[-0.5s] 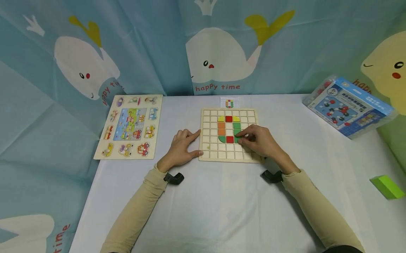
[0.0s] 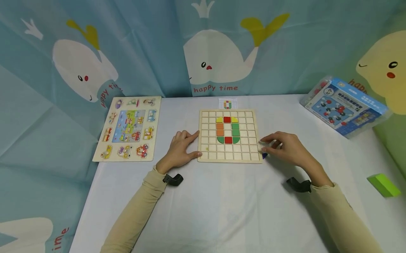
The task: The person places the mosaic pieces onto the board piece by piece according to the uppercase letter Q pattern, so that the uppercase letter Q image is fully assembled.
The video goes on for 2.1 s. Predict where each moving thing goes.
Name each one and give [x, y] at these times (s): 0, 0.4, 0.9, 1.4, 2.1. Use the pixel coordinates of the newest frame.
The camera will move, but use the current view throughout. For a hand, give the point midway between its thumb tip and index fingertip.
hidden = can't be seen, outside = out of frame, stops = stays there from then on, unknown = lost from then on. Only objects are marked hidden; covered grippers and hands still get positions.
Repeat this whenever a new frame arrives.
small blue mosaic piece: [265, 155] [265, 155] [266, 157] [266, 150] [255, 143]
right hand: [270, 146] [276, 157] [274, 160] [277, 152] [263, 144]

